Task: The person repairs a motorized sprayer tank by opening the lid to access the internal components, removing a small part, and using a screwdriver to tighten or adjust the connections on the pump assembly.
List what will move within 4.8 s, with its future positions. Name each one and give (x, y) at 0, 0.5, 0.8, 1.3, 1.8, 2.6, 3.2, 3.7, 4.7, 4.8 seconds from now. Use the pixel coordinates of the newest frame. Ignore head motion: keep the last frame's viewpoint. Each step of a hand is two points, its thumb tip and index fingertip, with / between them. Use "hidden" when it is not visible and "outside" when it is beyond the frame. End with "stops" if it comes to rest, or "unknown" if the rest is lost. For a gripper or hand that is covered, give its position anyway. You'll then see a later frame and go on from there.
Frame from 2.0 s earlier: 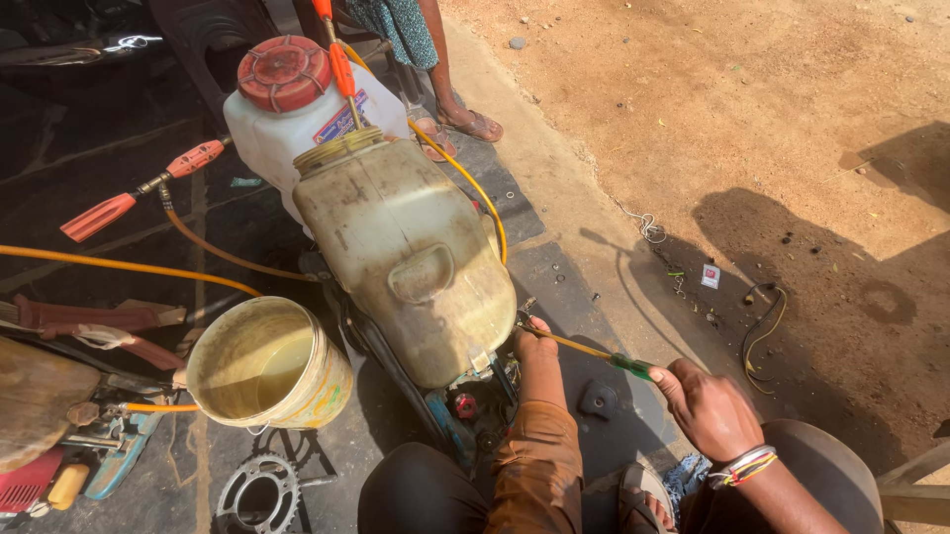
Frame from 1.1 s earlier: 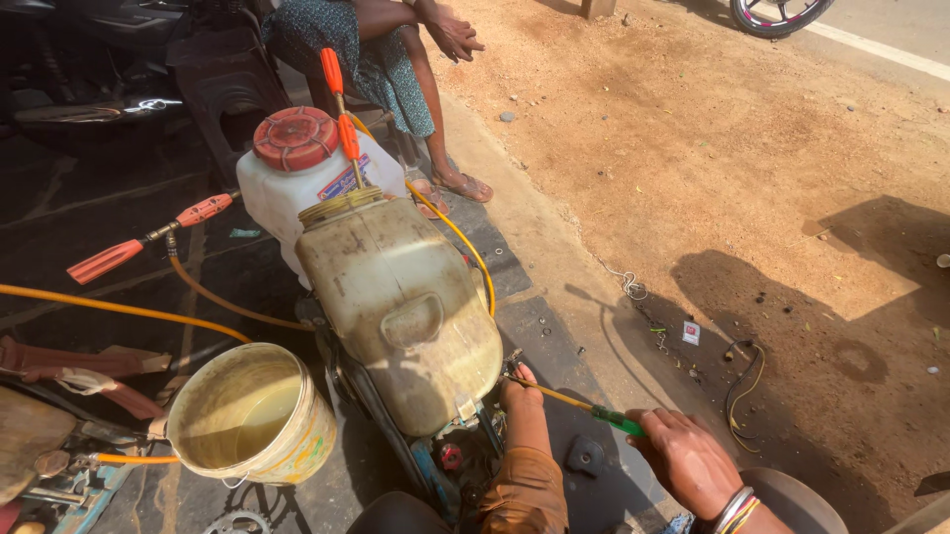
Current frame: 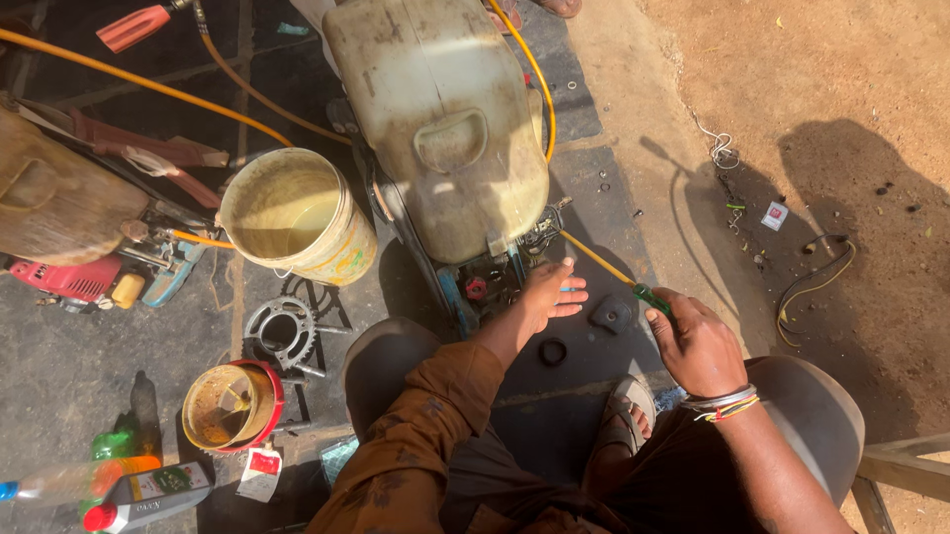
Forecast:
green-handled screwdriver with yellow shaft: (626, 280) (608, 292) (607, 292) (607, 294) (606, 297) (583, 295) (571, 289) (569, 287) (578, 288) (589, 287)
left hand: (569, 265)/(572, 275) (555, 257)/(558, 251) (555, 258)/(548, 247) (556, 258)/(546, 248) (557, 259)/(547, 250) (568, 274)/(581, 270) (573, 264)/(584, 267) (532, 244)/(556, 251) (530, 229)/(549, 237) (538, 237)/(559, 240)
right hand: (653, 315)/(657, 294) (642, 333)/(641, 307) (646, 331)/(644, 307) (646, 333)/(643, 309) (643, 337)/(638, 311) (623, 328)/(639, 324) (610, 333)/(630, 318) (598, 326)/(598, 298) (609, 330)/(614, 302) (621, 322)/(636, 306)

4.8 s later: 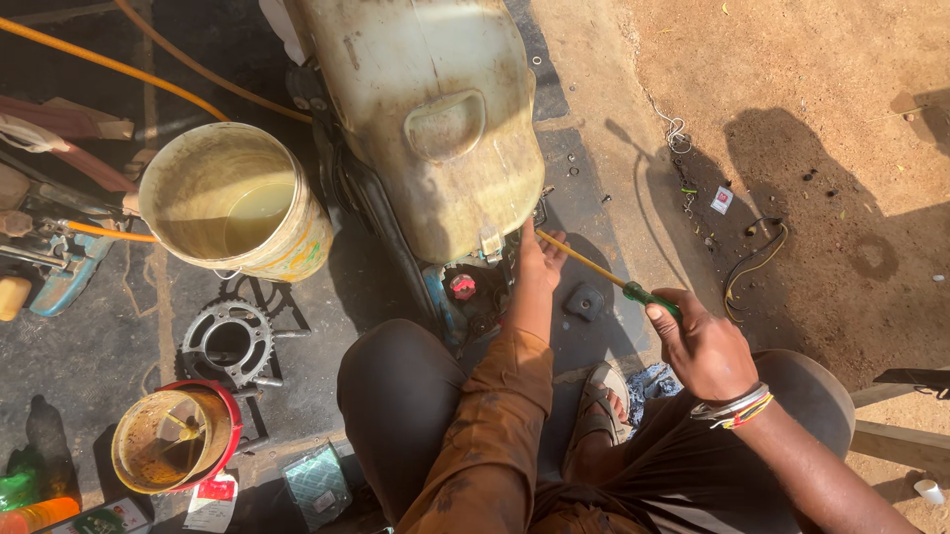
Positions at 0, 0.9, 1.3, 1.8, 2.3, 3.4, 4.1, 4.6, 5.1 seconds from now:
left hand: (526, 221)/(545, 224) (580, 261)/(589, 261) (576, 254)/(589, 257) (515, 236)/(539, 234) (532, 242)/(535, 235) (581, 260)/(588, 255) (548, 244)/(565, 243) (514, 216)/(536, 223) (513, 222)/(532, 224)
right hand: (649, 314)/(659, 297) (651, 330)/(668, 314) (639, 343)/(658, 295) (646, 327)/(645, 298) (645, 327)/(646, 299) (655, 318)/(670, 309) (638, 326)/(637, 293) (636, 307)/(623, 275) (631, 310)/(620, 283)

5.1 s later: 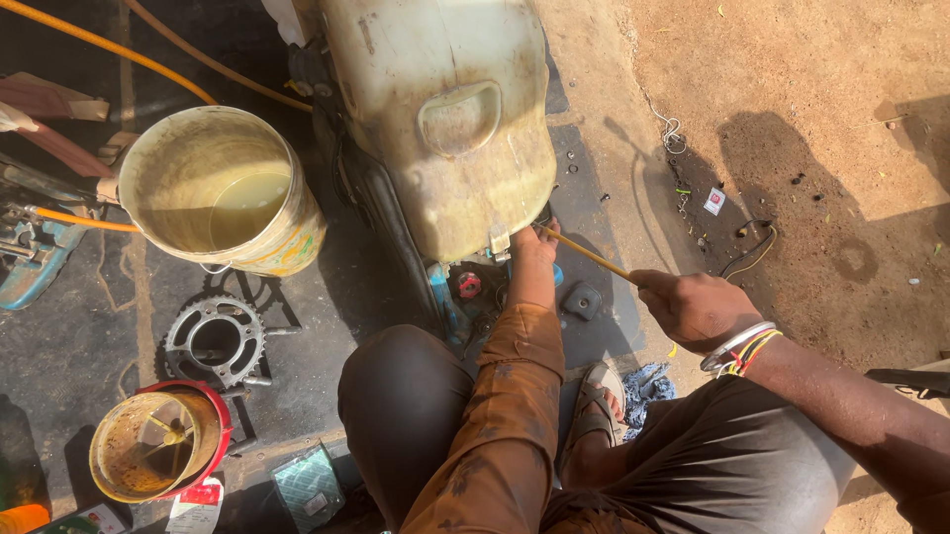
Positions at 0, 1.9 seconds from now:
green-handled screwdriver with yellow shaft: (619, 271) (541, 330)
motorized sprayer with stained beige tank: (460, 132) (459, 164)
left hand: (513, 206)/(533, 209) outside
right hand: (645, 299)/(632, 271) (523, 328)/(552, 327)

